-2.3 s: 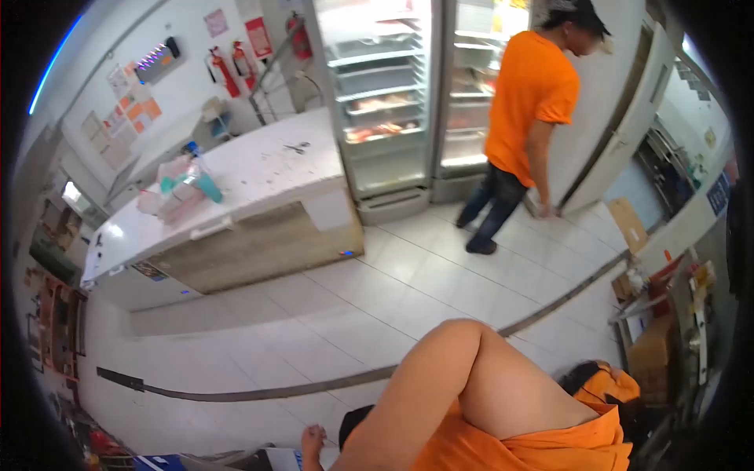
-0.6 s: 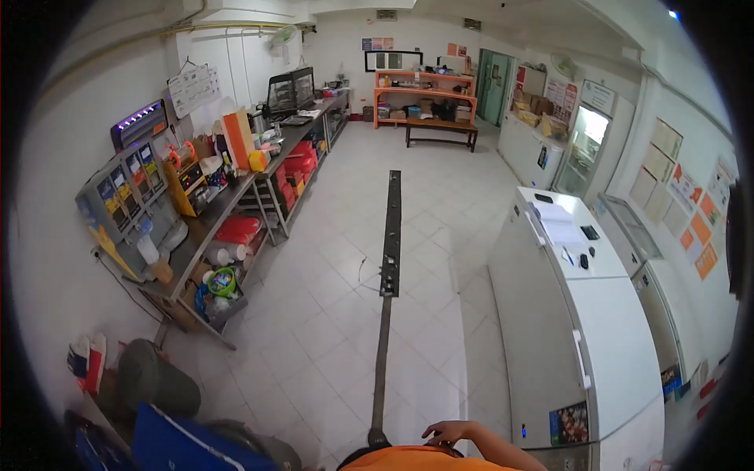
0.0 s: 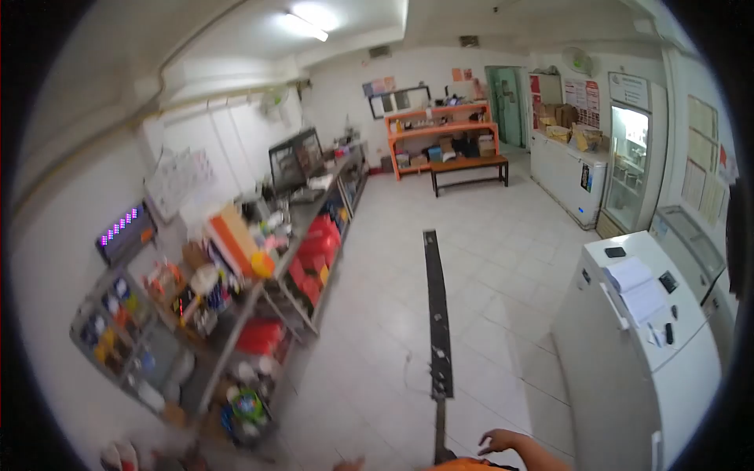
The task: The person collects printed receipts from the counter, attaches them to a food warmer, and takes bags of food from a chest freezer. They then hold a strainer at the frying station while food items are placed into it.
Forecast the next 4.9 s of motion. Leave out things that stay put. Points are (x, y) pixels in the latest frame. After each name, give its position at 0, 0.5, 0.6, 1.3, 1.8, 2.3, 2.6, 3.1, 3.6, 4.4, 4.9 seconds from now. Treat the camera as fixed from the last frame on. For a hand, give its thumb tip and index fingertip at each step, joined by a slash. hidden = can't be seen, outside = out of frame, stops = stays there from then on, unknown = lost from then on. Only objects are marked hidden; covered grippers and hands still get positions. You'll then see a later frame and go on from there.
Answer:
left hand: (364, 457)/(350, 460) (357, 361)/(351, 374) (357, 344)/(350, 356) (385, 245)/(379, 251) (387, 224)/(383, 233) (398, 163)/(397, 170) (380, 189)/(377, 197) (387, 177)/(385, 184) (396, 136)/(395, 137) (408, 128)/(407, 127) (405, 121)/(408, 121)
right hand: (477, 455)/(480, 445) (440, 356)/(447, 357) (438, 342)/(447, 343) (441, 239)/(445, 249) (437, 201)/(442, 204) (453, 204)/(455, 209) (444, 187)/(447, 189) (422, 161)/(423, 162) (419, 138)/(419, 138) (409, 124)/(409, 124) (417, 127)/(418, 129)

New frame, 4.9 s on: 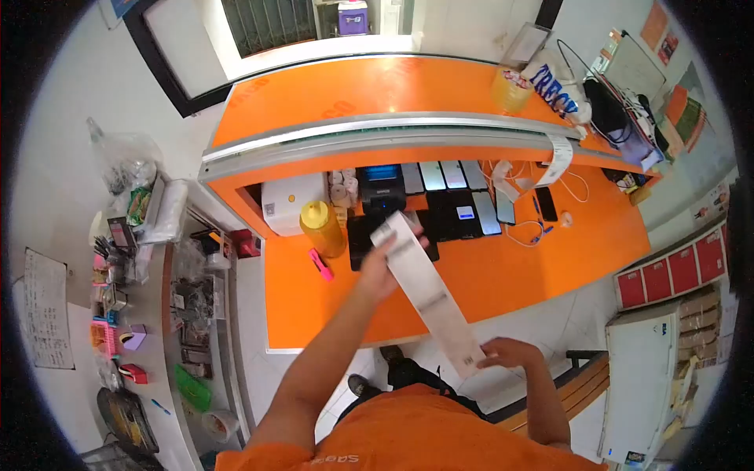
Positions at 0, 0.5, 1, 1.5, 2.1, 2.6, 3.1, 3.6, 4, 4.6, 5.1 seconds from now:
long white receipt with QR code: (415, 271) (437, 307) (405, 305) (405, 311) (355, 301) (358, 283) stops
short white order slip: (459, 347) (454, 413) (416, 372) (408, 366) (393, 373) (415, 353) (420, 318) (421, 309) (421, 311) (421, 306) (408, 293)
long white receipt with QR code: hidden hidden hidden hidden hidden hidden (424, 364) (423, 364) (423, 366) (446, 341) (450, 314)
left hand: (390, 231)/(407, 221) (405, 231)/(437, 193) (373, 274)/(355, 253) (411, 349)/(423, 337) (384, 318)/(369, 293) (397, 326)/(377, 309) (420, 349)/(426, 334) (423, 346)/(432, 331) (420, 346)/(431, 332) (437, 339)/(431, 314) (443, 319)/(447, 300)
right hand: (479, 366)/(474, 359) (467, 383)/(478, 343) (429, 357)/(430, 361) (415, 357)/(413, 362) (410, 361)/(406, 365) (425, 348)/(419, 354) (425, 347)/(422, 354) (422, 340)/(411, 341) (421, 344)/(410, 342) (448, 329)/(445, 337) (452, 343)/(453, 342)

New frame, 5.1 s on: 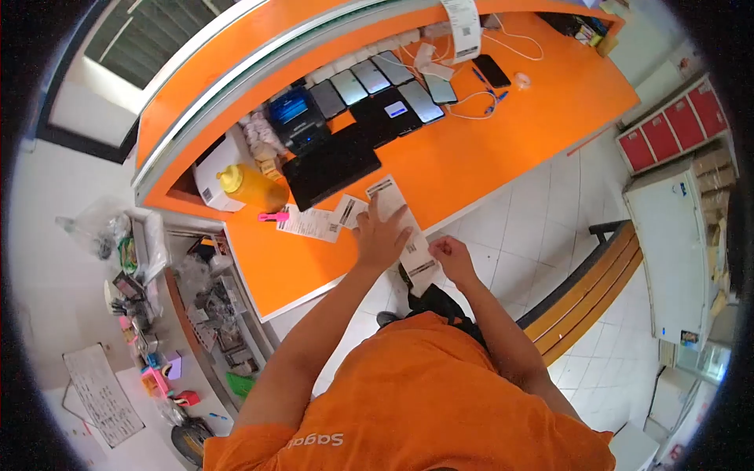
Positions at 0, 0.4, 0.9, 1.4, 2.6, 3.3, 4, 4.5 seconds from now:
short white order slip: (352, 213) (352, 213) (352, 213) (360, 196) (387, 208) (377, 177) (382, 178) (389, 162)
long white receipt with QR code: (397, 219) (393, 201) (396, 195) (390, 171) stops
short white order slip: (423, 277) (420, 262) (424, 290) (441, 272) (267, 358) outside outside outside
left hand: (403, 227)/(399, 205) (419, 230)/(403, 196) (422, 228)/(405, 189) (413, 204)/(396, 173) (236, 371)/(259, 339) outside outside outside
right hand: (429, 250)/(430, 249) (427, 249)/(426, 254) (425, 280)/(426, 283) (441, 255)/(442, 266) (392, 183)/(382, 175) (368, 157)/(375, 151) (369, 154)/(375, 150) (379, 139)/(385, 135)

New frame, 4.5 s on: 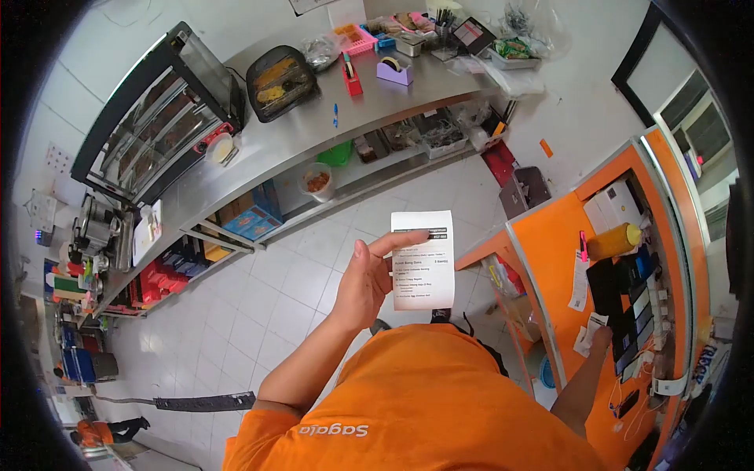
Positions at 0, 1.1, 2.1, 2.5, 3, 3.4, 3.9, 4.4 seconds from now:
short white order slip: (589, 336) (464, 229) (151, 136) (116, 104) (109, 108) (111, 106) (106, 109) (91, 127)
short white order slip: (423, 260) (284, 278) (134, 189) (105, 123) (103, 115) (104, 118) (101, 124) (101, 124)
left hand: (352, 234)/(425, 235) (223, 273)/(282, 254) (129, 184)/(125, 176) (95, 120)/(94, 118) (106, 119)/(101, 117) (105, 120)/(97, 119) (109, 194)/(99, 184) (146, 313)/(147, 314)
right hand: (601, 326)/(601, 329) (479, 223)/(493, 194) (156, 141)/(152, 131) (109, 103)/(111, 96) (105, 116)/(104, 105) (112, 112)/(108, 99) (108, 120)/(103, 105) (100, 145)/(91, 135)

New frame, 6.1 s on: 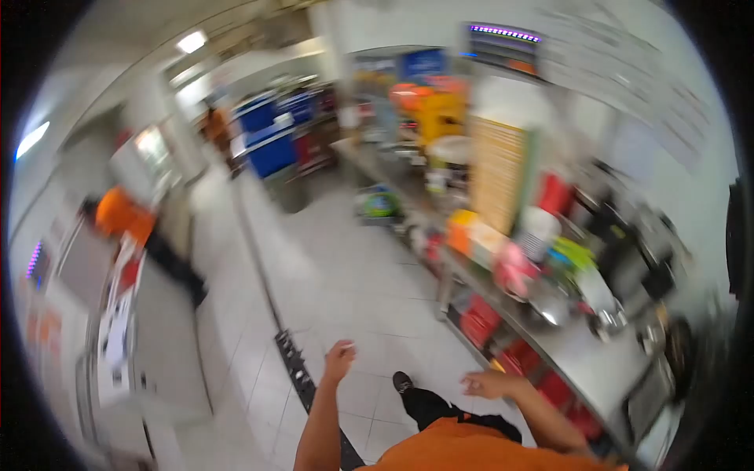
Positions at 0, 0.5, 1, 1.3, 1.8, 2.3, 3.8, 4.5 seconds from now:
red plastic divider sheet: hidden (134, 273) (134, 273) (134, 273) (134, 273) (134, 273) (136, 287) (143, 289)
left hand: (351, 354)/(351, 347) (252, 443)/(255, 448) (231, 328)/(233, 335) (186, 279)/(186, 282) (169, 280)/(169, 282) (135, 261)/(132, 261) (143, 271)/(145, 273) (151, 275)/(151, 275)
right hand: (463, 395)/(460, 382) (295, 275)/(296, 271) (239, 248)/(243, 247) (229, 239)/(233, 238) (193, 217)/(195, 217) (166, 233)/(168, 234) (147, 231)/(150, 232) (151, 233)/(154, 234)

